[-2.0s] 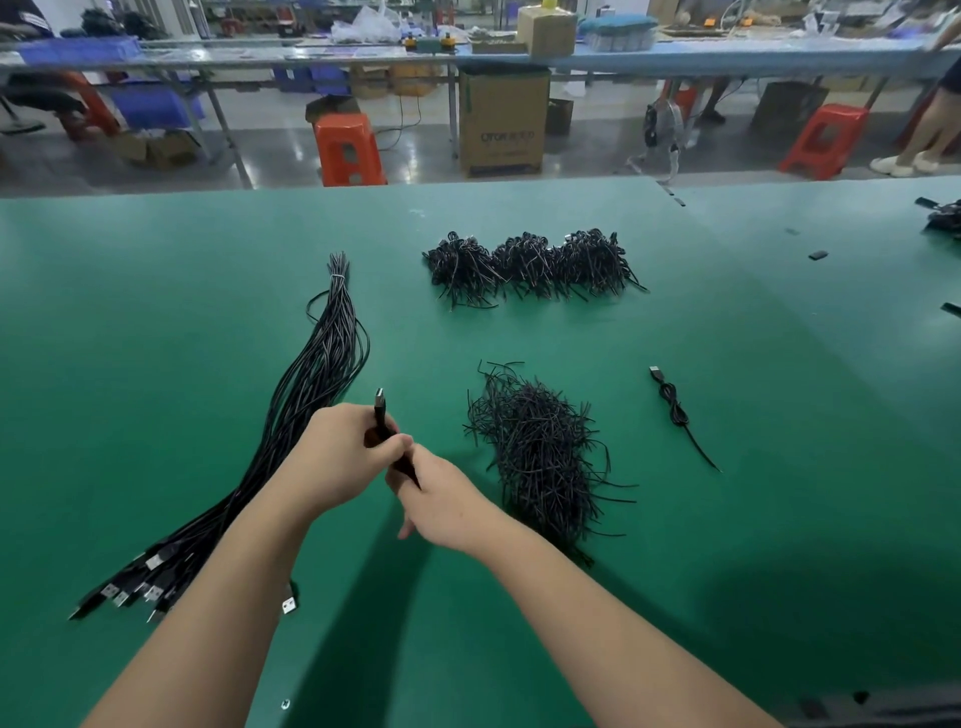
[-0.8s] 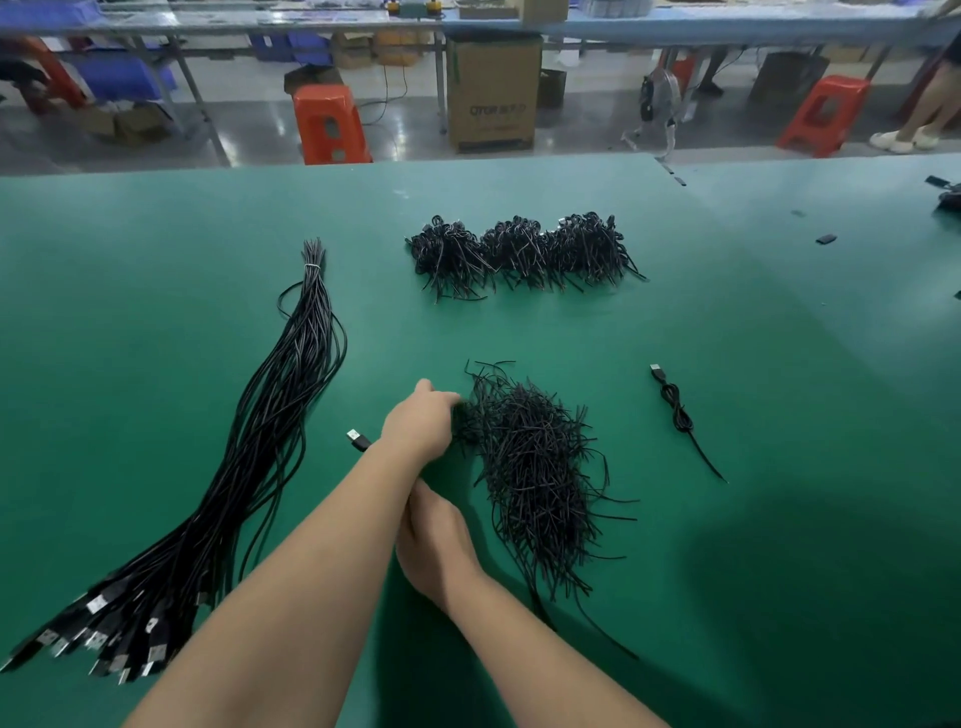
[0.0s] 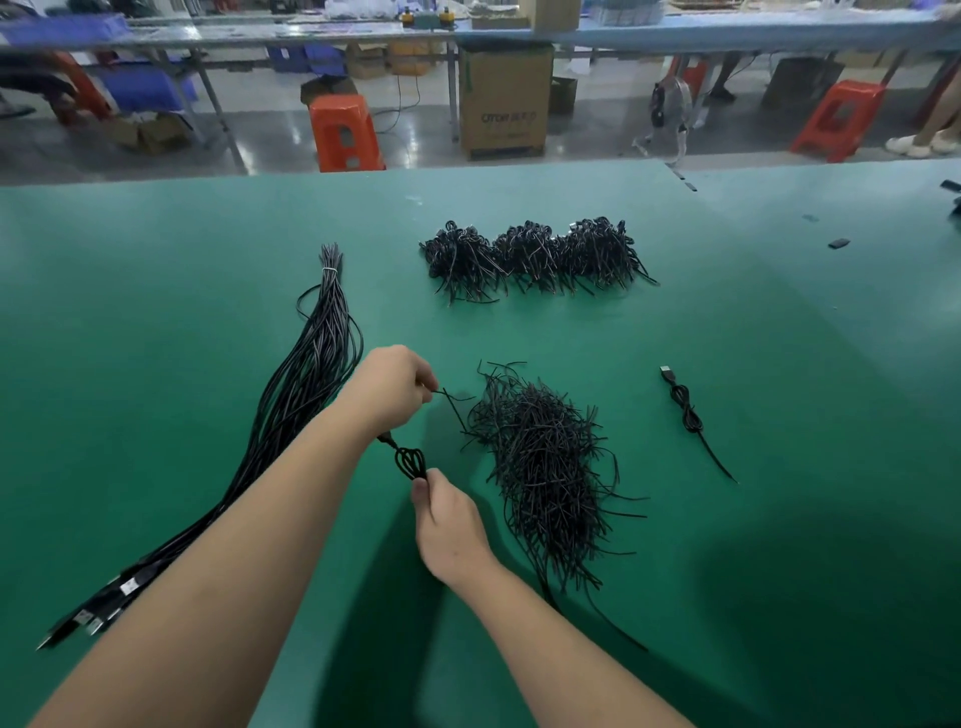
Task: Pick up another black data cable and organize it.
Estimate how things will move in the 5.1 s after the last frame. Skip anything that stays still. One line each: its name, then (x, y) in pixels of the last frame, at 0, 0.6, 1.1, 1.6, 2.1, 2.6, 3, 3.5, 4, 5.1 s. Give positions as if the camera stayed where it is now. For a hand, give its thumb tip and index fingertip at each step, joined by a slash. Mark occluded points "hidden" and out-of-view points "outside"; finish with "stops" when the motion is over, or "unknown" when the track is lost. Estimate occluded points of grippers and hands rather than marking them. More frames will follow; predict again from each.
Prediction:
black USB data cable: (417, 471) (417, 469) (416, 471) (410, 474) (406, 493) (400, 492) (417, 490) (395, 473) (372, 457) (411, 490)
black twist tie: (452, 405) (391, 453) (432, 468) (423, 472) hidden hidden hidden hidden hidden hidden
left hand: (421, 385)/(433, 385) (383, 462)/(385, 460) (404, 481)/(410, 488) (386, 490)/(394, 494) (396, 476)/(405, 480) (400, 480)/(402, 478) (416, 467)/(406, 476) (393, 476)/(404, 479) (395, 483)/(394, 485) (394, 512)/(398, 501)
right hand: (413, 473)/(423, 508) (420, 478)/(431, 506) (421, 477)/(416, 492) (413, 478)/(407, 505) (396, 502)/(405, 513) (398, 499)/(415, 523) (407, 498)/(408, 502) (405, 503)/(415, 521) (405, 508)/(414, 520) (415, 485)/(399, 501)

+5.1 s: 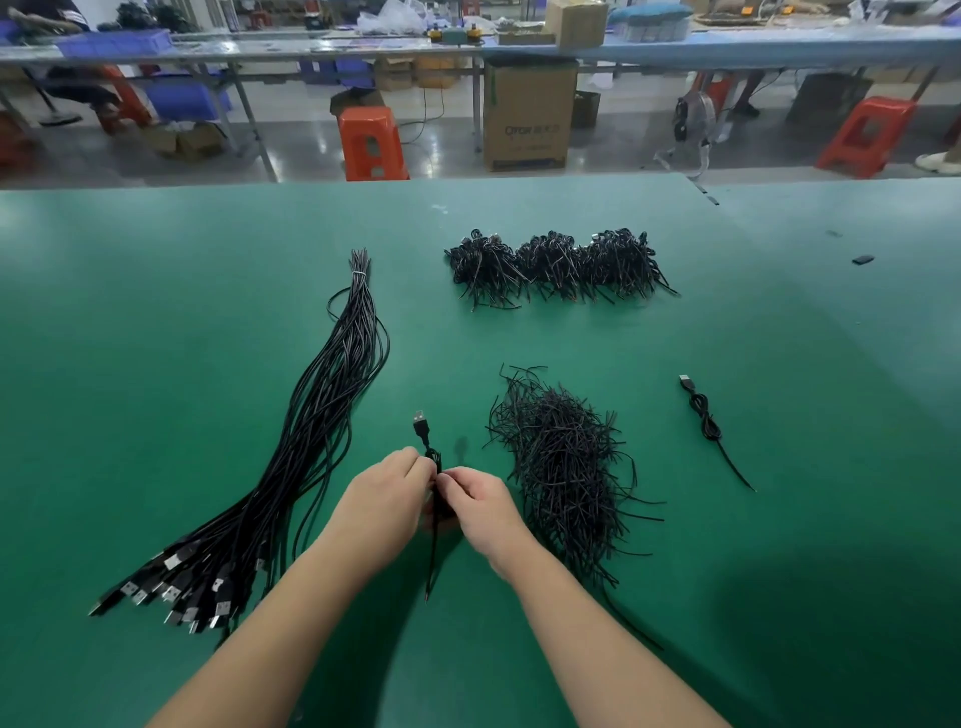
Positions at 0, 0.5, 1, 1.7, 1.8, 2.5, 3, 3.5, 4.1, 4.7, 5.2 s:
black USB data cable: (435, 483) (436, 473) (448, 495) (440, 468) (438, 458) (428, 455) (425, 442) (433, 457) (441, 449) (452, 445) (516, 418)
left hand: (418, 505)/(423, 493) (419, 475)/(419, 483) (415, 492)/(421, 490) (398, 455)/(413, 458) (402, 446)/(410, 452) (398, 451)/(409, 461) (413, 440)/(413, 454) (392, 446)/(412, 449) (417, 441)/(420, 441) (440, 442)/(428, 451) (412, 429)/(411, 444)
right hand: (439, 479)/(424, 494) (429, 486)/(418, 478) (445, 472)/(430, 476) (433, 445)/(430, 446) (434, 445)/(418, 442) (428, 434)/(437, 429) (425, 449)/(415, 429) (428, 417)/(425, 465) (441, 436)/(421, 452) (453, 443)/(438, 447) (509, 414)/(507, 397)

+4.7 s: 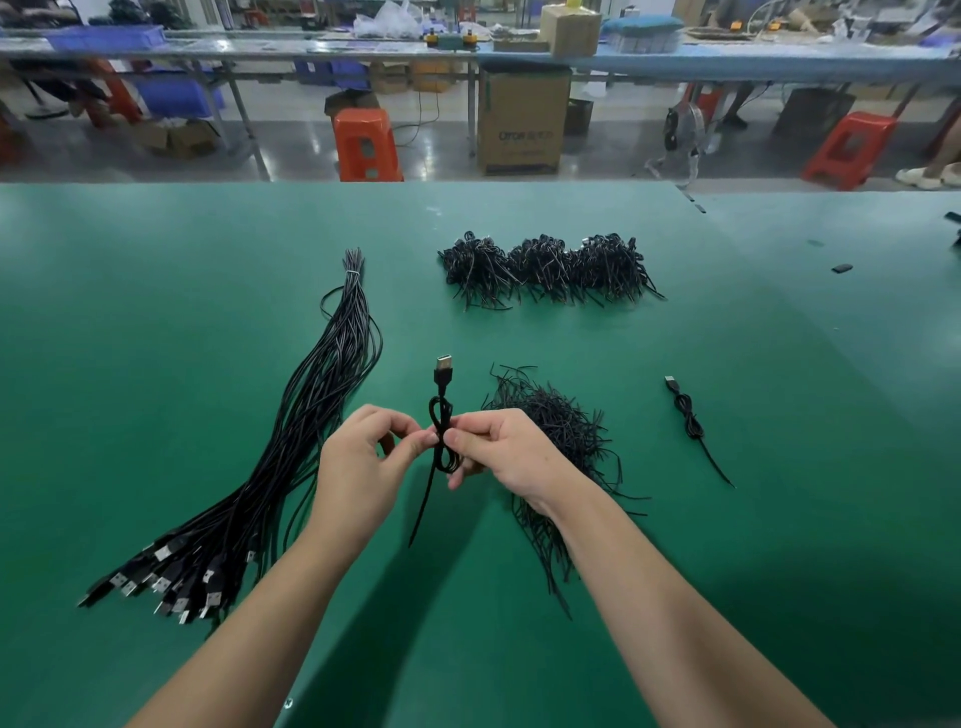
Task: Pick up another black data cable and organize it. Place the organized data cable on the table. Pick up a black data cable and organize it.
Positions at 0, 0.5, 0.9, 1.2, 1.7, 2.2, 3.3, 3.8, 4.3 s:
black USB data cable: (443, 437) (504, 411) (649, 393) (662, 416) (673, 413) (687, 403) (689, 412) stops
left hand: (431, 436)/(420, 444) (404, 424)/(403, 439) (382, 467)/(375, 457) (381, 468)/(375, 456) (381, 467)/(375, 455) (381, 467)/(375, 454) (367, 485)/(358, 469) (324, 478)/(318, 464) (363, 472)/(345, 457)
right hand: (443, 437)/(429, 441) (499, 409)/(497, 393) (646, 386)/(651, 388) (662, 414)/(671, 417) (672, 413)/(687, 420) (698, 413)/(709, 417) (437, 481)/(434, 470) stops

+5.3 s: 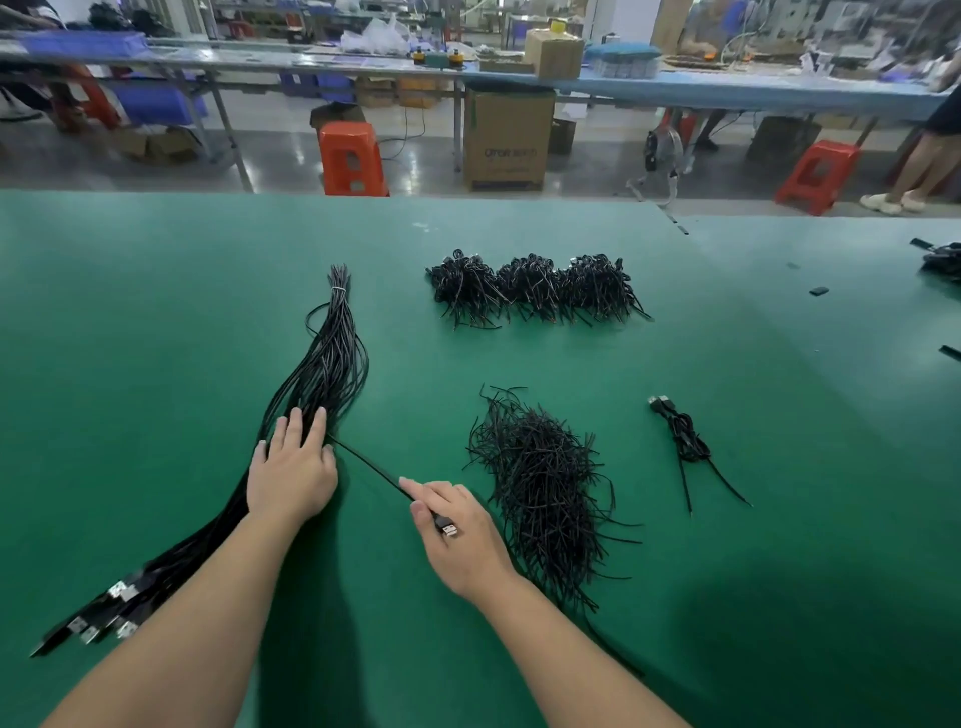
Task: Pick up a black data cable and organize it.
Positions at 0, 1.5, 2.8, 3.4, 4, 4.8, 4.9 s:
black USB data cable: (360, 458) (480, 396) (495, 538) (425, 581) (414, 460) (435, 491) (436, 491)
left hand: (324, 444)/(316, 407) (376, 456)/(377, 480) (424, 377)/(477, 386) (429, 435)/(438, 494) (363, 368)/(406, 379) (406, 487)/(392, 516) (407, 485)/(380, 516)
right hand: (415, 499)/(403, 478) (585, 261)/(564, 240) (435, 422)/(432, 462) (456, 423)/(466, 456) (415, 449)/(422, 492) (428, 463)/(432, 496) (427, 465)/(430, 500)

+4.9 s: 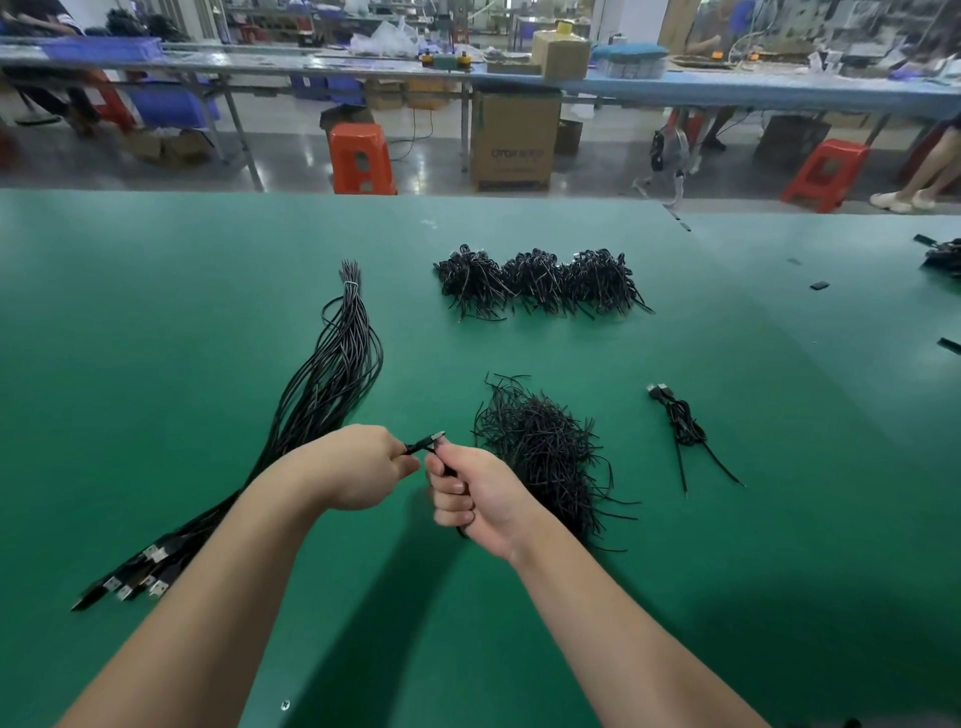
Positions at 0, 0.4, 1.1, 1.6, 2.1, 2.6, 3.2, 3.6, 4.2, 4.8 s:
black USB data cable: (443, 462) (418, 408) (404, 407) (403, 372) (417, 433) (423, 427) (442, 420) (431, 418) (433, 422) (451, 416)
left hand: (416, 457)/(391, 484) (405, 378)/(431, 375) (418, 369)/(449, 400) (374, 347)/(405, 343) (395, 357)/(422, 370) (438, 384)/(463, 408) (442, 390)/(431, 418) (449, 425)/(431, 441) (453, 431)/(446, 439) (466, 422)/(462, 425)
right hand: (434, 438)/(437, 468) (431, 415)/(432, 454) (458, 365)/(457, 402) (430, 378)/(436, 414) (422, 445)/(414, 447) (416, 455)/(425, 440) (451, 434)/(457, 450) (453, 449)/(447, 451) (446, 446)/(442, 463) (468, 423)/(463, 451)

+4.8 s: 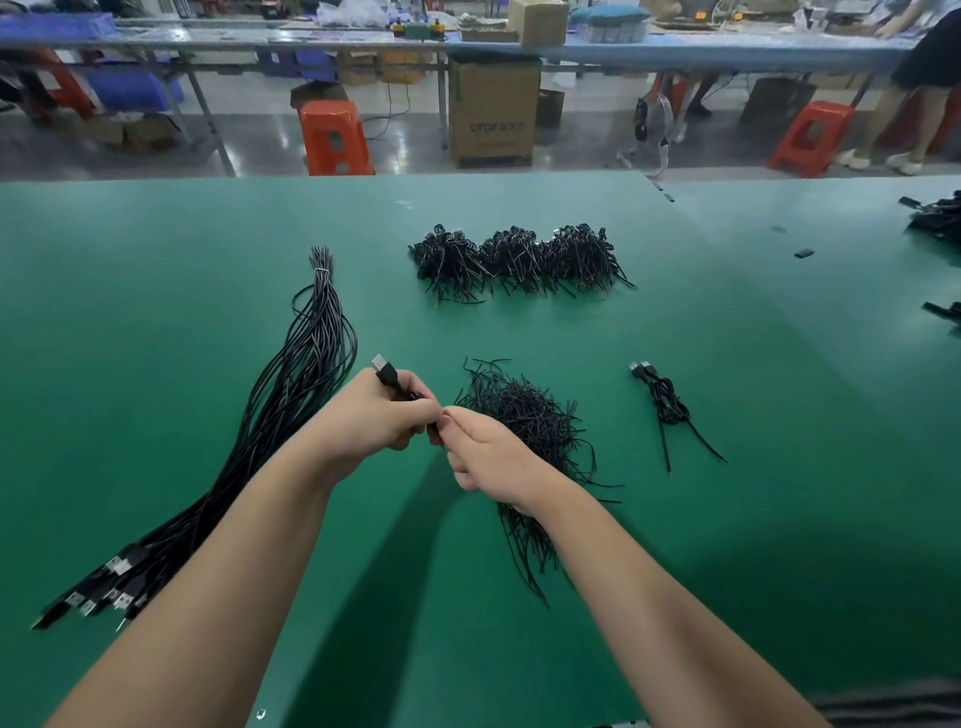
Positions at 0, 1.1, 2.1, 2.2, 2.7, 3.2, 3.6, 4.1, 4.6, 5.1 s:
black USB data cable: (420, 408) (507, 384) (479, 408) (473, 409) (427, 427) (441, 417) (453, 430) (436, 427) (426, 445) (451, 429)
black twist tie: hidden (467, 428) (395, 463) (396, 466) (418, 436) (441, 432) (445, 422) (449, 408) (445, 414) hidden
left hand: (436, 415)/(432, 417) (455, 444)/(459, 421) (360, 460)/(378, 454) (367, 459)/(377, 460) (422, 428)/(414, 444) (433, 437)/(437, 439) (424, 423)/(449, 428) (432, 407)/(445, 413) (425, 427)/(437, 433) (427, 410)/(426, 409)
right hand: (438, 415)/(435, 445) (511, 389)/(509, 419) (482, 413)/(483, 444) (476, 415)/(480, 447) (434, 440)/(446, 466) (449, 424)/(441, 441) (450, 425)/(450, 454) (442, 423)/(426, 450) (439, 438)/(451, 460) (440, 423)/(426, 415)

